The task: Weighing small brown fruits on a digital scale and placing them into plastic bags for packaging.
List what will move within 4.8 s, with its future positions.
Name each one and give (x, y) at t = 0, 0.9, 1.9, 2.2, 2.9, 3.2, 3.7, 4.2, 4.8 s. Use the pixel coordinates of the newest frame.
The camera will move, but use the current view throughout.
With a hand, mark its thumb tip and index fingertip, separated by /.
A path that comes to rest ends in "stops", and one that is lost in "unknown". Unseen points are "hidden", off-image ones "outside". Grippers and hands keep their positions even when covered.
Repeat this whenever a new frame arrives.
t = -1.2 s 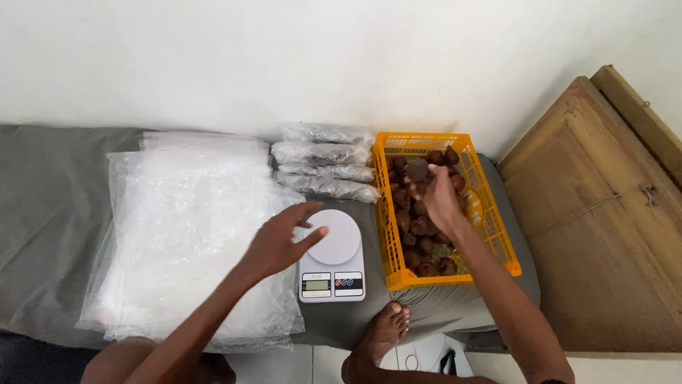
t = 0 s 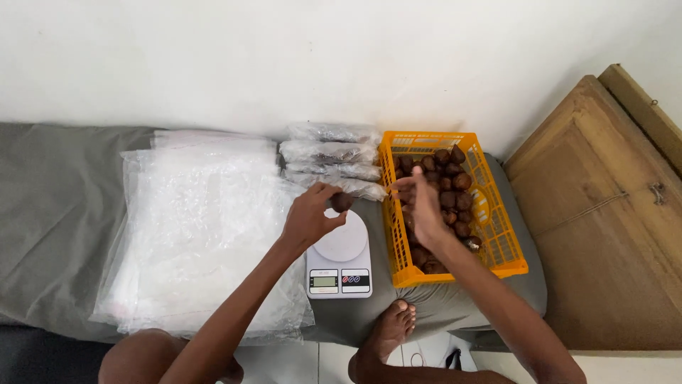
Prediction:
small dark brown fruit: (341, 202) (335, 224) (334, 227) (334, 227) hidden hidden hidden hidden hidden
small brown fruit: hidden hidden hidden hidden (412, 183) (386, 202) (357, 211) (356, 232) (356, 236)
left hand: (347, 212)/(340, 192) (333, 231)/(330, 218) (336, 229)/(336, 213) (334, 228)/(333, 213) (389, 215)/(389, 187) (387, 218)/(388, 187) (363, 224)/(352, 202) (358, 242)/(350, 222) (358, 248)/(355, 224)
right hand: (418, 169)/(396, 184) (471, 190)/(462, 174) (471, 182)/(448, 172) (472, 185)/(454, 173) (427, 168)/(409, 195) (387, 177)/(377, 196) (404, 185)/(380, 198) (420, 168)/(410, 176) (397, 169)/(394, 157)

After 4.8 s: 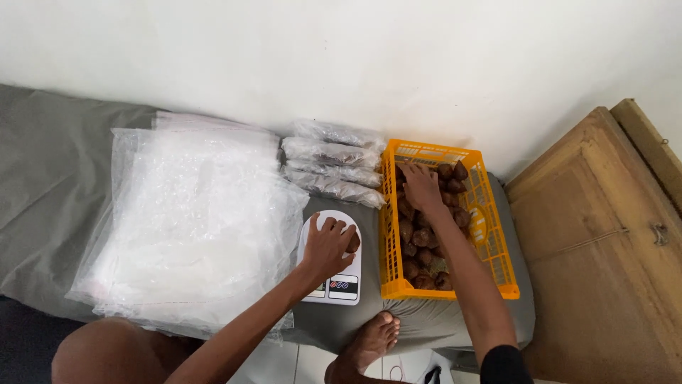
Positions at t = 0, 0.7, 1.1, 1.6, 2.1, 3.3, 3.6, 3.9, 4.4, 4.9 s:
small brown fruit: hidden hidden (425, 185) (348, 220) (320, 243) (326, 244) stops
left hand: (352, 255)/(352, 230) (344, 267)/(348, 219) (362, 243)/(355, 220) (346, 231)/(340, 206) (324, 254)/(315, 231) (329, 248)/(321, 232) (329, 248)/(322, 233) (296, 245)/(296, 232) (226, 301)/(231, 274) (227, 285)/(232, 267)
right hand: (401, 179)/(399, 167) (402, 189)/(397, 165) (440, 179)/(434, 181) (348, 233)/(362, 219) (358, 246)/(363, 234) (345, 252)/(348, 231) (345, 237)/(350, 224) (338, 229)/(348, 221) (293, 253)/(291, 239) (265, 273)/(264, 263)

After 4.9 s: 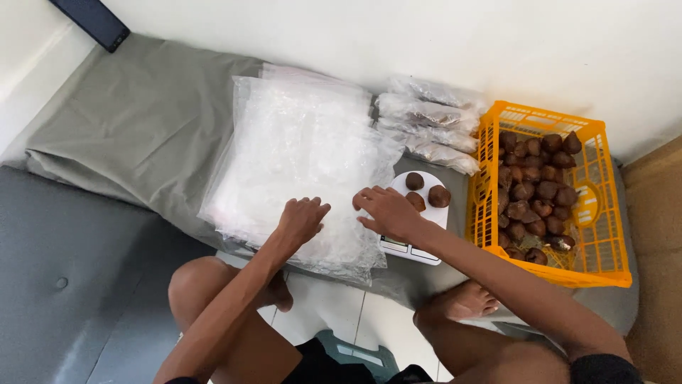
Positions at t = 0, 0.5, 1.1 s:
left hand: (319, 225)/(324, 210) (324, 229)/(322, 210) (288, 213)/(283, 200)
right hand: (359, 218)/(358, 209) (349, 235)/(348, 226) (385, 175)/(386, 173)

